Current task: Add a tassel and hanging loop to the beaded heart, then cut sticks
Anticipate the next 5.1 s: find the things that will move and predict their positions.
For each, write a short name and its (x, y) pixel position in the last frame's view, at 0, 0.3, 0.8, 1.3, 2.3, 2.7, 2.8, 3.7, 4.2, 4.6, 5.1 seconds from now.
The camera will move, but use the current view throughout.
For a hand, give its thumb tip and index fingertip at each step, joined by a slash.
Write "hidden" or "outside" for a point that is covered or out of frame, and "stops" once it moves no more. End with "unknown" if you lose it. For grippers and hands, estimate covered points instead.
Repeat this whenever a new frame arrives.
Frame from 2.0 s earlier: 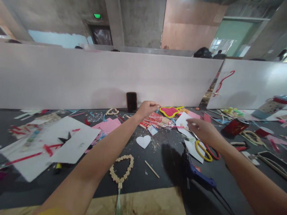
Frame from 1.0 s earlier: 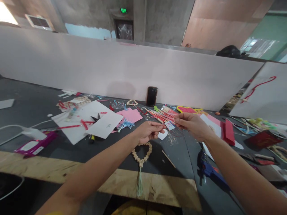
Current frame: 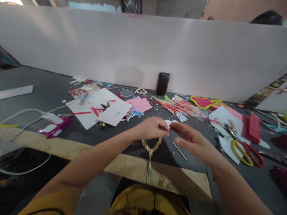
thin clear thread: (170, 130) (165, 128) (155, 135) (160, 128) (156, 130) (153, 128) (152, 128) hidden hidden hidden hidden
left hand: (169, 133)/(168, 134) (158, 129)/(159, 126) (148, 135)/(149, 133) (150, 133)/(150, 133) (153, 135)/(153, 134) (152, 135)/(152, 135) (151, 135)/(152, 134) (145, 134)/(149, 133) (147, 132)/(149, 133) stops
right hand: (175, 139)/(171, 127) (169, 133)/(168, 135) (160, 138)/(159, 139) (168, 127)/(166, 127) (161, 130)/(157, 133) (159, 132)/(154, 133) (159, 130)/(153, 130) (151, 139)/(150, 139) (152, 138)/(153, 140) (149, 137)/(150, 139) (149, 147)/(146, 150)

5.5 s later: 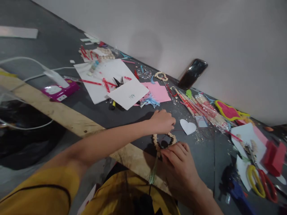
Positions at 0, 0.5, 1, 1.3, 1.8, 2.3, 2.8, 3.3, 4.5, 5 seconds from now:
left hand: (173, 127)/(172, 126) (173, 125)/(172, 126) (166, 121)/(167, 122) (164, 118)/(169, 117) (161, 130)/(160, 130) (164, 129)/(162, 129) (164, 126)/(163, 129) (162, 129)/(162, 129) (162, 129)/(161, 130) (162, 124)/(165, 128)
right hand: (164, 153)/(160, 153) (165, 152)/(162, 153) (168, 150)/(164, 150) (166, 148)/(161, 149) (166, 148)/(161, 148) (165, 147)/(160, 148) (170, 147)/(166, 146) (165, 149)/(159, 148) (171, 148)/(166, 145) (179, 132)/(176, 130)

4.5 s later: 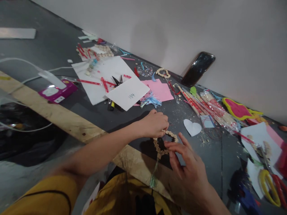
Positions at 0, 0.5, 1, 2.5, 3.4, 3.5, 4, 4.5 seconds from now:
thin clear thread: hidden (173, 130) (173, 129) (174, 127) (174, 129) (173, 129) (175, 127) (181, 134)
left hand: (164, 131)/(163, 132) (164, 126)/(167, 129) (167, 126)/(176, 120) (173, 126)/(174, 125) (169, 133)/(168, 130) (169, 132)/(167, 130) (170, 133)/(171, 127) (174, 131)/(173, 132)
right hand: (173, 153)/(168, 151) (183, 136)/(179, 133) (182, 135)/(179, 135) (177, 131)/(175, 130) (178, 129)/(177, 130) (179, 129)/(178, 131) (178, 130)/(176, 130) (190, 141)/(185, 138)

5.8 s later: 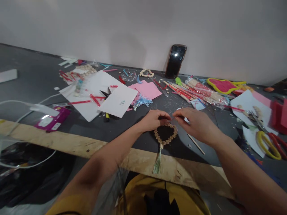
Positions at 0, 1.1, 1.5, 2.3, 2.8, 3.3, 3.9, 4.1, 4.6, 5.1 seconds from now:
thin clear thread: (172, 117) (167, 112) (169, 111) (167, 111) (169, 110) (168, 114) (168, 118) (169, 113) stops
left hand: (170, 122)/(171, 121) (168, 118)/(169, 120) (166, 117)/(170, 116) (170, 118)/(171, 121) (170, 115)/(170, 121) (169, 114)/(166, 121) (168, 117)/(169, 116) (166, 117)/(169, 115) (165, 114)/(168, 113) (165, 114)/(168, 115)
right hand: (177, 118)/(173, 118) (170, 112)/(167, 113) (172, 110)/(168, 110) (170, 110)/(166, 110) (173, 106)/(169, 103) (171, 113)/(169, 116) (172, 120)/(169, 120) (174, 115)/(168, 112) (172, 115)/(165, 112) (167, 115)/(166, 117)

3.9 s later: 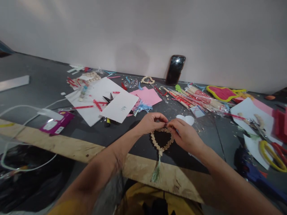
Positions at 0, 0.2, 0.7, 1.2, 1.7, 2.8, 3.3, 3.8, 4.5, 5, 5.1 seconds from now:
thin clear thread: (167, 124) (168, 119) (167, 117) (167, 119) (165, 126) (162, 128) (166, 120) (164, 119) (164, 121) stops
left hand: (166, 124)/(168, 122) (164, 124)/(168, 122) (164, 121)/(167, 120) (164, 121)/(167, 122) (156, 120)/(158, 121) (155, 117)/(157, 119) (163, 118)/(165, 117) (161, 122)/(163, 119) (164, 122)/(163, 121) (161, 123)/(163, 123) (161, 122)/(163, 122)
right hand: (171, 126)/(168, 127) (172, 122)/(167, 118) (171, 122)/(164, 118) (166, 122)/(165, 124) (174, 135)/(171, 136) (171, 144)/(168, 146) (169, 122)/(167, 123) (168, 120)/(165, 120) (167, 123)/(165, 125) (165, 125)/(164, 126) (164, 125)/(164, 126)

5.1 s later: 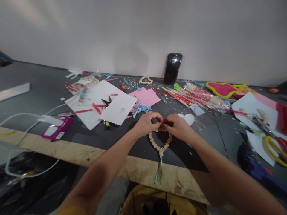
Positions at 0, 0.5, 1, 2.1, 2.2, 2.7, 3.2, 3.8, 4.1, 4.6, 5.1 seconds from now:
beaded heart with green tassel: (160, 139) (160, 139) (160, 139) (160, 139) (160, 139) (160, 137) (159, 134) (163, 133) (164, 133) (166, 135) (165, 135)
thin clear thread: (163, 122) (164, 120) (163, 123) (161, 118) (160, 117) (158, 123) (161, 120) (163, 119) (162, 120) (168, 118) (164, 118)
left hand: (160, 122)/(162, 122) (161, 121)/(163, 121) (159, 120)/(161, 122) (157, 121)/(157, 122) (156, 120)/(157, 121) (157, 118)/(156, 120) (163, 129)/(162, 111) (166, 128)/(164, 110) (167, 128)/(165, 109) (169, 129)/(164, 108) (168, 125)/(169, 123)
right hand: (164, 125)/(164, 126) (165, 123)/(162, 123) (168, 126)/(166, 127) (166, 118)/(164, 119) (165, 115)/(163, 114) (160, 125)/(162, 128) (162, 119)/(164, 123) (164, 117)/(166, 120) (165, 117)/(168, 116) (167, 114)/(168, 112) (164, 115)/(163, 112)

